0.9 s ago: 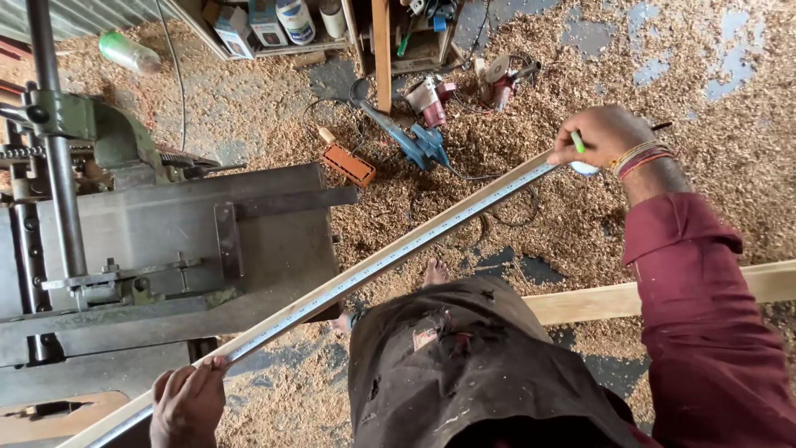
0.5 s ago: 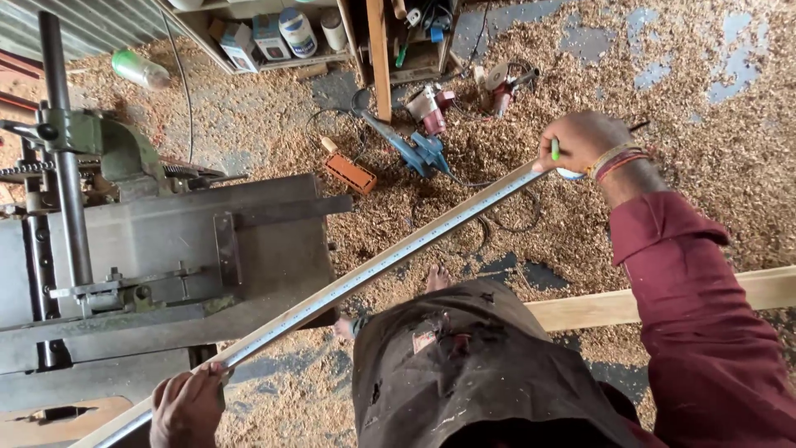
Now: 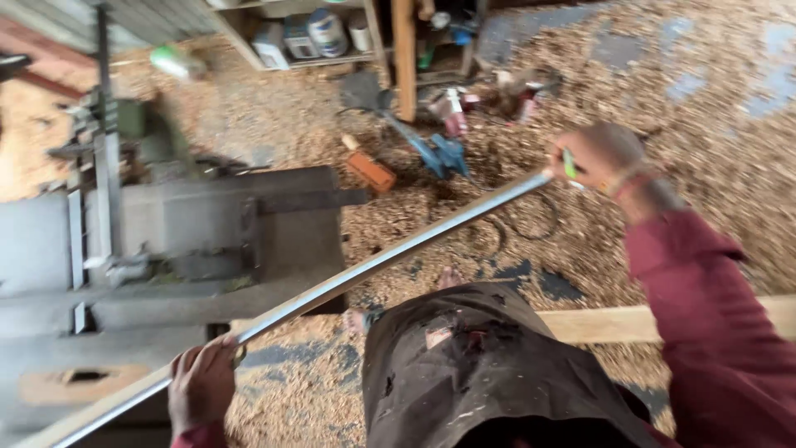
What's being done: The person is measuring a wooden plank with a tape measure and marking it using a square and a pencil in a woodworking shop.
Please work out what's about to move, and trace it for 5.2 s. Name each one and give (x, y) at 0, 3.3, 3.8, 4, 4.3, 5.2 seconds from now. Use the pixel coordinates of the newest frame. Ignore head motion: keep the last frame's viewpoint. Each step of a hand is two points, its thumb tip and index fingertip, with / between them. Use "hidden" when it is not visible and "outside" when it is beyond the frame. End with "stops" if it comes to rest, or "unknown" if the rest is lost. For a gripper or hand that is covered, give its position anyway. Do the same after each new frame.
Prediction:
long wooden plank: (298, 302) outside outside outside outside outside
black try square: (286, 202) outside outside outside outside outside
green pencil: (568, 163) hidden outside outside outside outside
left hand: (228, 351)/(233, 341) outside outside outside outside outside

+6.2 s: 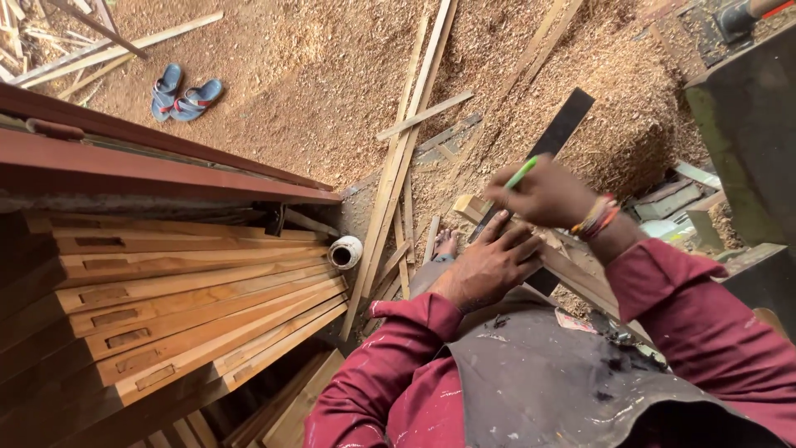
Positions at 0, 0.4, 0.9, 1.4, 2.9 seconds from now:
long wooden plank: (597, 292) (599, 294) (709, 354) outside (722, 408)
black try square: (541, 152) (529, 167) (654, 167) (736, 156) (778, 211)
green pencil: (519, 175) (592, 179) outside outside hidden
left hand: (518, 272)/(538, 259) (519, 274)/(530, 261) (626, 267)/(639, 245) (688, 220)/(703, 204) (654, 385)/(656, 356)
right hand: (491, 190)/(495, 190) (556, 185)/(557, 181) outside outside unknown

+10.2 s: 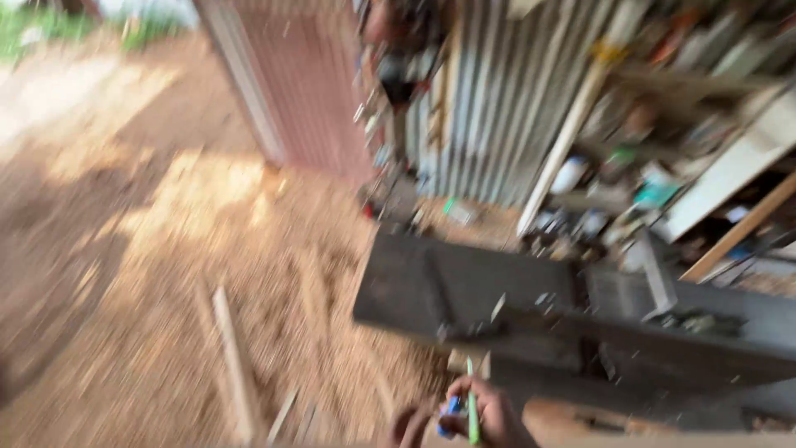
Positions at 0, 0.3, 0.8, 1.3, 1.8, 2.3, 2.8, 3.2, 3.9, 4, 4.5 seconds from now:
long wooden plank: hidden (503, 420) (503, 420) (461, 329) (430, 313) (418, 314) (420, 317) (419, 315) (421, 304) stops
tape measure: (449, 416) (420, 429) (381, 383) (397, 353) (386, 350) (383, 354) (383, 353) (395, 348) stops
green pencil: (473, 404) (456, 422) (498, 381) (502, 335) (417, 353) (418, 358) (420, 366) (362, 364) (357, 373) (351, 371) (346, 372)
left hand: outside/(430, 425) outside/(420, 372) (283, 388)/(280, 392) (269, 364)/(269, 365) (277, 357)/(274, 365) (284, 353)/(272, 368) (280, 356)/(271, 371) (279, 355)/(264, 376) (280, 346)/(268, 364) stops
right hand: (448, 417)/(449, 397) (425, 429)/(435, 407) (489, 365)/(482, 361) (487, 340)/(492, 324) (403, 353)/(406, 345) (404, 356)/(409, 350) (399, 353)/(402, 342) (340, 359)/(341, 364) (332, 372)/(331, 362) (325, 371)/(325, 359) (323, 373)/(322, 359)

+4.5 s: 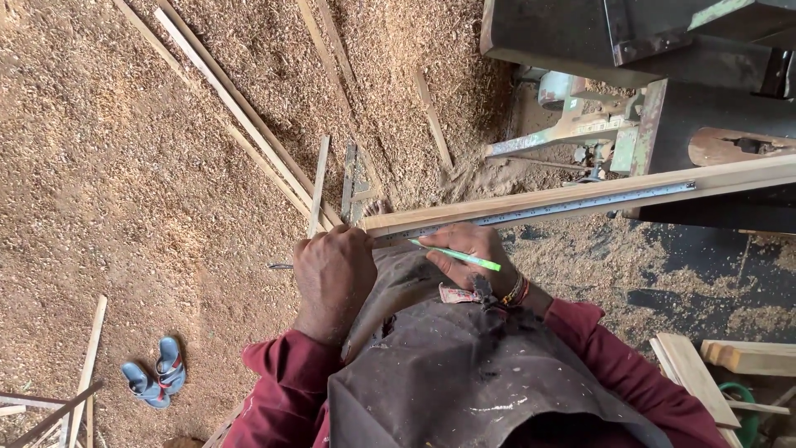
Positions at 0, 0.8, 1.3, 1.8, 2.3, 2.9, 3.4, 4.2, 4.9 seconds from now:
long wooden plank: (582, 195) (576, 202) (575, 207) (578, 208) (575, 207) (574, 207) (600, 213) (588, 210) (591, 206)
tape measure: (516, 214) (519, 220) (518, 225) (517, 226) (517, 225) (515, 227) stops
green pencil: (456, 255) (466, 259) (465, 261) (476, 261) (472, 260) (490, 264) (564, 256) (470, 270) (499, 265)
left hand: (363, 233)/(358, 253) (369, 242)/(363, 256) (371, 243)/(361, 257) (368, 243)/(361, 257) (368, 243)/(359, 259) (366, 245)/(359, 260) stops
right hand: (428, 257)/(424, 241) (431, 250)/(437, 244) (432, 254)/(435, 245) (438, 253)/(446, 253) (435, 256)/(443, 249) (454, 251)/(457, 254) (533, 232)/(526, 230) (441, 267)/(444, 256) (470, 254)/(472, 253)

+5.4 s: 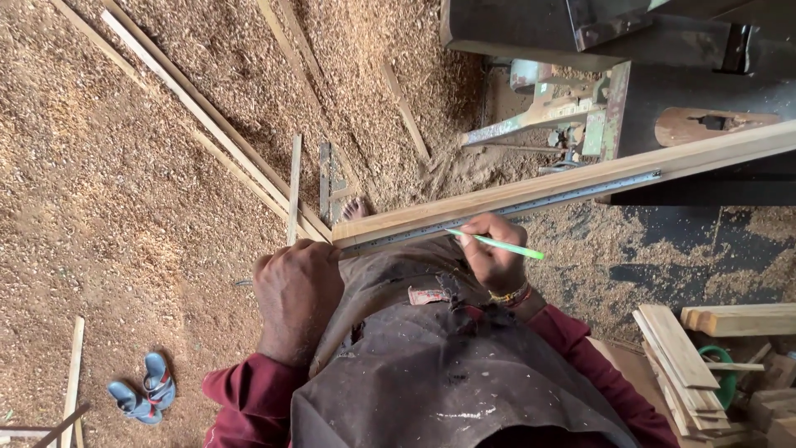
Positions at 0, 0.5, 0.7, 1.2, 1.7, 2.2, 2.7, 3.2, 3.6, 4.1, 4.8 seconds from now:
long wooden plank: (565, 184) (575, 183) (577, 183) (581, 183) (579, 187) (575, 188) (573, 187) (572, 183) (572, 178) (571, 177) (565, 185)
green pencil: (496, 244) (519, 243) (525, 240) (530, 237) (527, 244) (523, 244) (513, 248) (514, 244) (514, 241) stops
left hand: (336, 248)/(329, 259) (334, 251)/(327, 263) (333, 249)/(328, 259) (329, 254)/(323, 262) (328, 260)/(322, 267) (324, 261)/(317, 270) stops
right hand: (465, 231)/(466, 234) (487, 230)/(487, 233) (494, 225)/(493, 226) (495, 225)/(496, 226) (493, 233)/(493, 228) (489, 234)/(489, 229) (480, 239)/(480, 232) (480, 234)/(480, 229) (478, 232)/(479, 227) (480, 237)/(481, 233) (481, 214)/(496, 199)

